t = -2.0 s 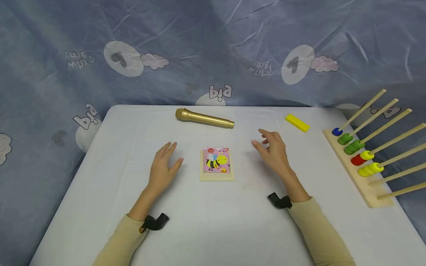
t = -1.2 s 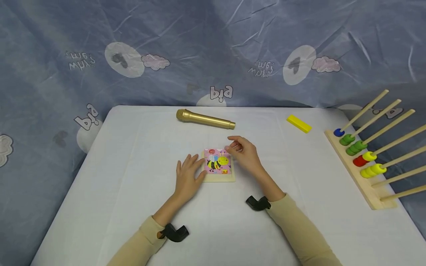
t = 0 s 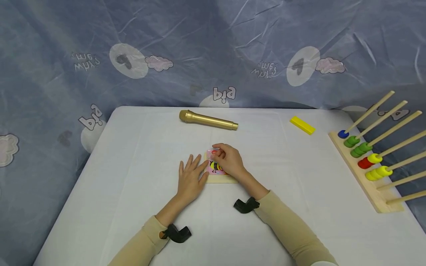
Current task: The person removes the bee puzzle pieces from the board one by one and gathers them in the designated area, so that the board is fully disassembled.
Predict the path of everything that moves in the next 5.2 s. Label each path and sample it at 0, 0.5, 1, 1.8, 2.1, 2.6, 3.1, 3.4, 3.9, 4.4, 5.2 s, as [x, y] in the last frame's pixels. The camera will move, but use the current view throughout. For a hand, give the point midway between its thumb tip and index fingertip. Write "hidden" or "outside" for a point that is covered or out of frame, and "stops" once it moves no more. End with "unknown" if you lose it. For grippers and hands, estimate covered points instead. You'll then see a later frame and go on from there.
pink corner puzzle piece with red patch: [211, 154] [211, 154] [211, 153] [211, 154] [214, 149] [243, 140] [271, 138] [269, 140] [265, 142] stops
right hand: [217, 152] [217, 154] [217, 154] [218, 152] [221, 147] [250, 138] [279, 135] [277, 137] [273, 139] stops

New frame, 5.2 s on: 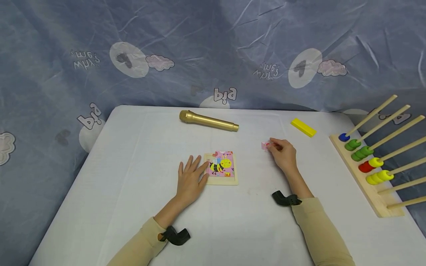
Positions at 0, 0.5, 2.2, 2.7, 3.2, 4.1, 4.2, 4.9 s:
pink edge puzzle piece with red and white marks: [220, 154] [220, 154] [220, 154] [220, 155] [220, 155] [219, 154] [220, 153] [257, 143]
right hand: [275, 142] [268, 138] [228, 152] [227, 154] [227, 155] [229, 153] [229, 152] [266, 140]

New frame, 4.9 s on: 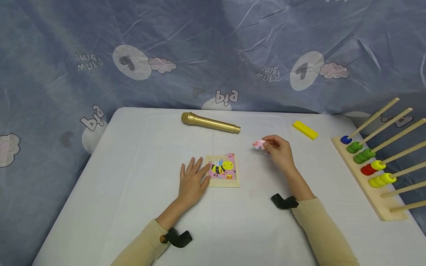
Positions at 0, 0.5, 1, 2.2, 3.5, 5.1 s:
pink edge puzzle piece with red and white marks: [259, 145] [277, 147] [277, 148] hidden [277, 149] [277, 149]
right hand: [267, 142] [288, 143] [287, 145] [262, 142] [235, 151] [237, 154]

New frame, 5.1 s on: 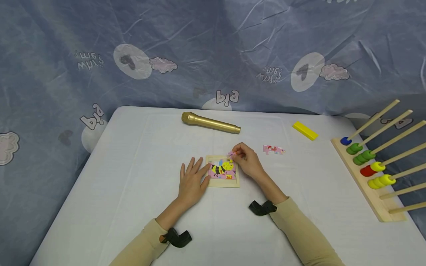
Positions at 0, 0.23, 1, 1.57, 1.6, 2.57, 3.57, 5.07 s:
pink corner puzzle piece with yellow tab: [232, 155] [235, 152] [291, 146] [290, 152] stops
right hand: [237, 154] [240, 150] [298, 143] [298, 148] [298, 148] [262, 145] [221, 159] [219, 166]

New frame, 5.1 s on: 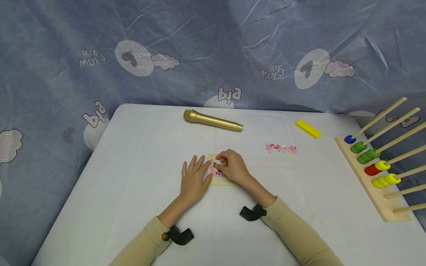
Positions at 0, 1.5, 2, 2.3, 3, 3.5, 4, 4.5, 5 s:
pink puzzle piece with bee tail: [216, 163] [251, 152] [270, 153] [271, 155] stops
right hand: [221, 164] [257, 148] [279, 149] [279, 151] [279, 154] [280, 151] [268, 148] [238, 153] [232, 158]

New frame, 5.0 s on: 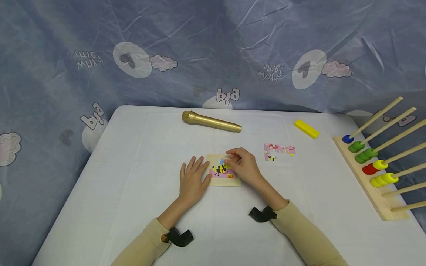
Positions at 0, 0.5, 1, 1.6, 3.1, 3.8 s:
puzzle piece with bee stripes and blue wing: [223, 166] [223, 165] [223, 165] [223, 164] [245, 156] [284, 154]
right hand: [230, 158] [230, 161] [228, 165] [229, 166] [253, 151] [293, 150]

